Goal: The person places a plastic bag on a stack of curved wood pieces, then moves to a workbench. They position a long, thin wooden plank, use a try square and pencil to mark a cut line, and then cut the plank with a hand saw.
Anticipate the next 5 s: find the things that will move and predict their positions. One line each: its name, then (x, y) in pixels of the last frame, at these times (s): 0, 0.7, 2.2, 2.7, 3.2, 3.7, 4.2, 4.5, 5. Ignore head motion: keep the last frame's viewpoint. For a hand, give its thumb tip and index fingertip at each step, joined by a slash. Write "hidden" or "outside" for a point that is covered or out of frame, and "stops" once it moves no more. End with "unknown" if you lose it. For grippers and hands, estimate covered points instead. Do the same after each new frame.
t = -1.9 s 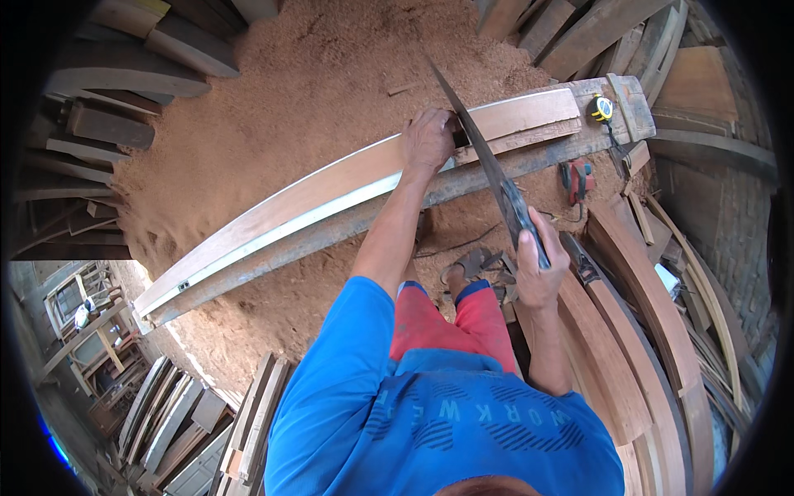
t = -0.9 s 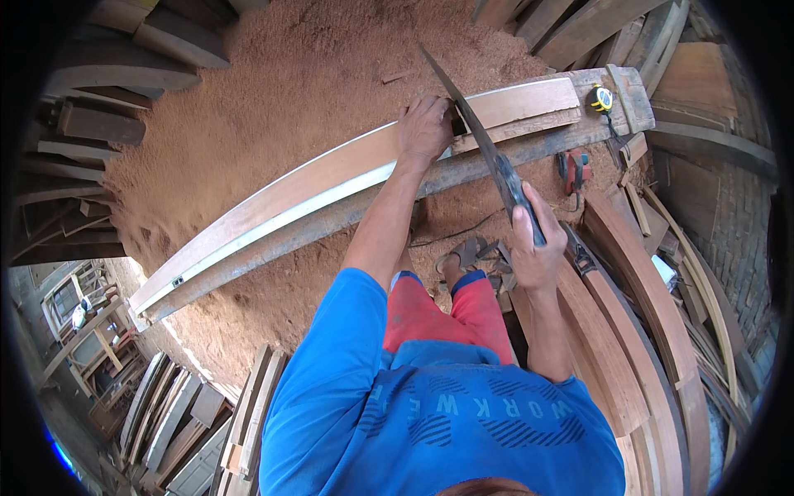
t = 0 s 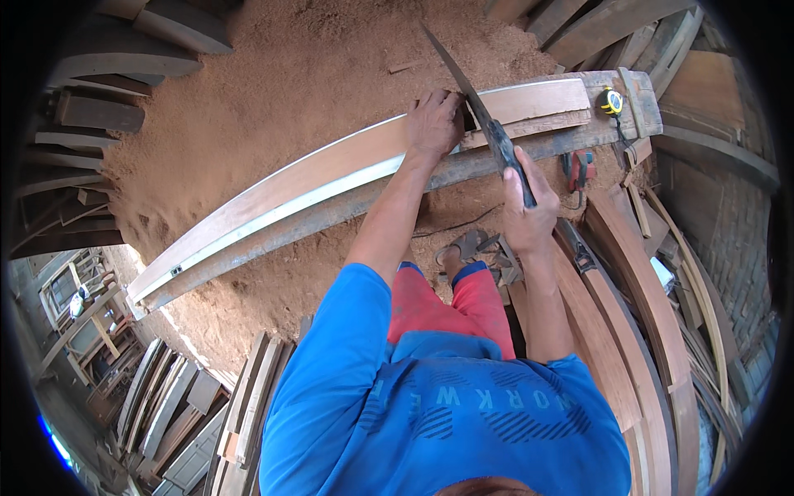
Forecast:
hand saw with dark handle: (484, 122) (499, 162) (484, 133) (475, 112) (482, 132) (487, 153) (491, 163) (472, 93) (480, 110)
left hand: (457, 111)/(459, 105) (455, 111)/(457, 103) (428, 116)/(418, 113) stops
right hand: (513, 176)/(522, 154) (523, 219)/(531, 195) (504, 191)/(512, 167) (499, 181)/(507, 158) (503, 201)/(512, 176) (509, 221)/(519, 197) (513, 231)/(521, 206) (496, 154)/(504, 131) (504, 176)/(512, 155)

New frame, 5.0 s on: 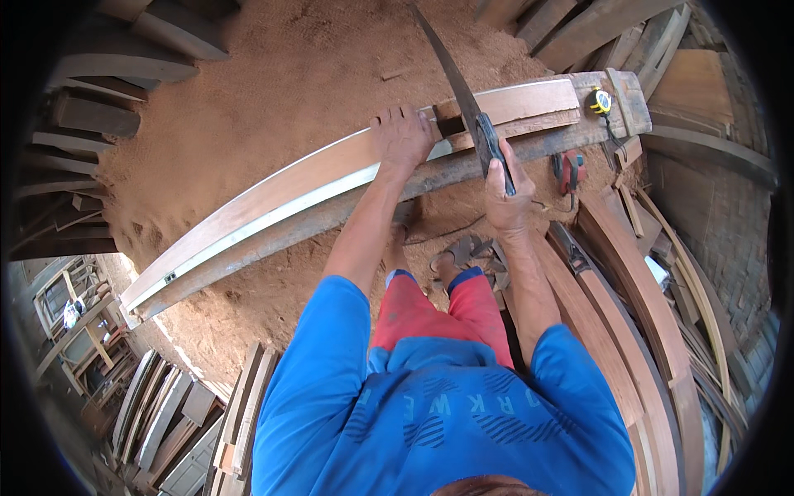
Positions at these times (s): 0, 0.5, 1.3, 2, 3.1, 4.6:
hand saw with dark handle: (469, 109) (490, 179) (463, 100) (479, 156) (495, 189) (582, 140)
long notched wooden plank with white edge: (331, 169) (328, 169) (328, 161) (327, 164) (328, 165) (307, 176)
left hand: (422, 117)/(408, 116) (416, 113)/(403, 113) (419, 112)/(406, 109) (415, 112)/(400, 110) (418, 116)/(405, 114) (443, 129)/(437, 112)
right hand: (495, 172)/(502, 152) (513, 244)/(521, 220) (486, 150)/(494, 128) (505, 220)/(514, 194) (520, 258)/(526, 234) (636, 289)/(624, 273)

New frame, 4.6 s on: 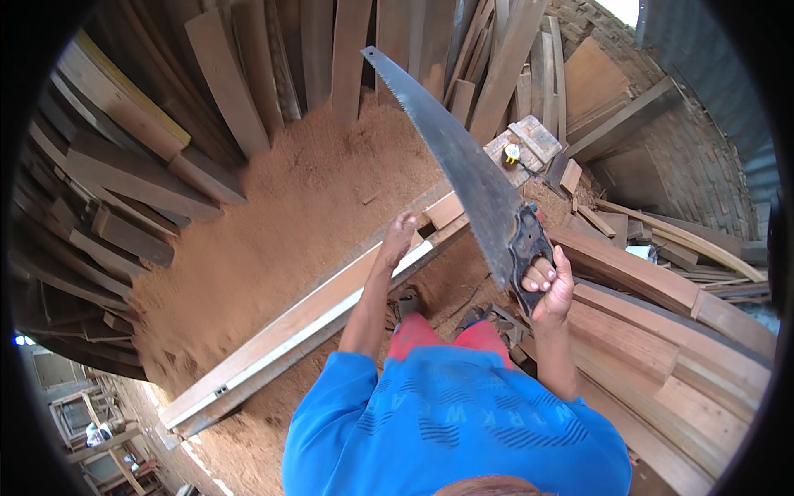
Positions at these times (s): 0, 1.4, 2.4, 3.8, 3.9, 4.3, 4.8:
hand saw with dark handle: (478, 186) (348, 221) (376, 248) (351, 288) (348, 287) (356, 218) (430, 341)
left hand: (413, 222)/(407, 214) (353, 247)/(340, 216) (329, 265)/(306, 223) (279, 328)/(282, 251) (276, 330)/(280, 249) (287, 227)/(352, 157) (404, 352)/(458, 321)
right hand: (559, 244)/(543, 239) (518, 277)/(477, 286) (559, 267)/(535, 265) (537, 298)/(514, 287) (532, 306)/(506, 289) (423, 327)/(407, 307) (506, 299)/(484, 255)

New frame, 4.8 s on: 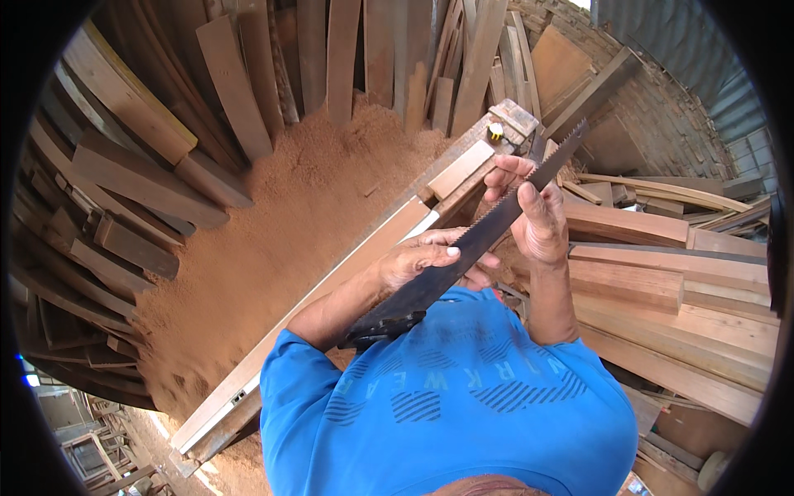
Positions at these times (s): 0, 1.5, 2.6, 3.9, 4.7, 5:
hand saw with dark handle: (471, 246) (433, 225) (389, 229) (379, 230) stops
left hand: (454, 249)/(489, 235) (416, 270)/(437, 236) (363, 240)/(374, 225) stops
right hand: (528, 187)/(502, 165) (517, 180)/(503, 175) (504, 214)/(485, 203) (503, 207)/(481, 195) (501, 209)/(485, 193) (498, 205)/(487, 183)

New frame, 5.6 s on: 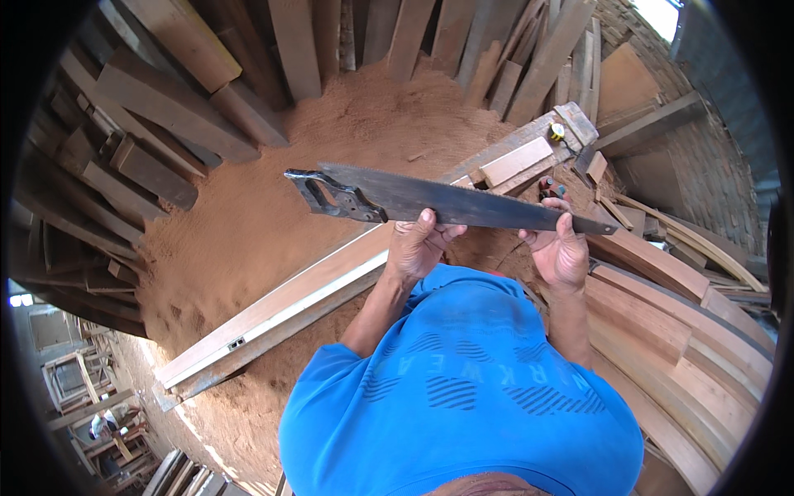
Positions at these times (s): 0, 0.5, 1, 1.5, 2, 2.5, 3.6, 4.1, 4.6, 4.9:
hand saw with dark handle: (440, 202) (452, 194) (558, 188) (603, 238) (586, 226) (575, 231) (528, 181) (520, 200) (517, 208) (495, 178)
long notched wooden plank with white edge: (350, 260) (350, 260) (350, 260) (350, 260) (350, 260) (350, 260) (400, 235) (407, 230) stops
left hand: (425, 212)/(439, 201) (421, 200)/(429, 194) (505, 192)/(525, 204) (550, 220)/(563, 233) (538, 218)/(552, 224) (542, 214)/(554, 218) (468, 188)/(461, 177) (468, 185)/(469, 174) stops
right hand: (569, 216)/(556, 198) (525, 237)/(516, 210) (471, 228)/(473, 202) (494, 239)/(498, 220) (493, 241)/(497, 229) (497, 241)/(499, 234) (549, 223)/(549, 227) (555, 236)/(550, 224) (550, 254)/(549, 242) (521, 216)/(521, 204)

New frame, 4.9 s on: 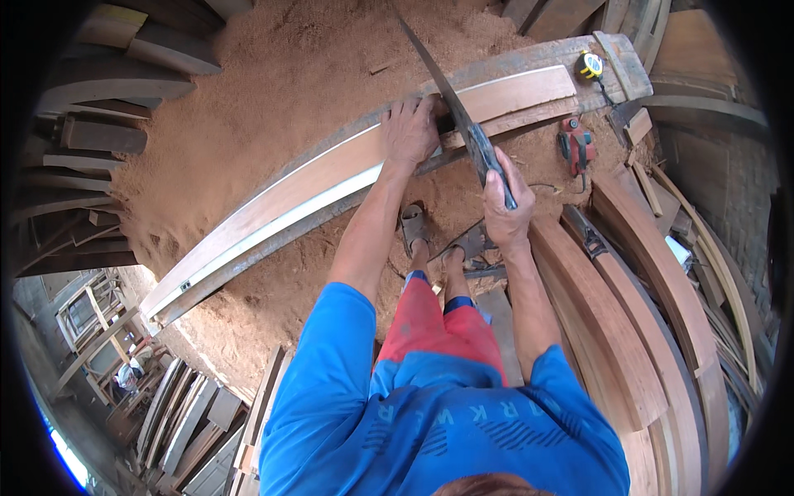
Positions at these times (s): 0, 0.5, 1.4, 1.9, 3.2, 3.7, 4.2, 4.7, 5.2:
hand saw with dark handle: (460, 115) (453, 105) (456, 108) (459, 113) (473, 152) (487, 189) (487, 188) (485, 180) (490, 195)
left hand: (429, 119)/(432, 101) (429, 119)/(433, 100) (432, 121)/(435, 103) (432, 119)/(432, 102) (421, 117)/(418, 103) stops
right hand: (490, 184)/(497, 163) (484, 168)/(489, 147) (488, 180)/(494, 158) (489, 177)/(494, 157) (500, 228)/(505, 204) (513, 264)/(517, 239) (512, 259)/(519, 233) (511, 252)/(515, 229) (517, 272)/(520, 250)

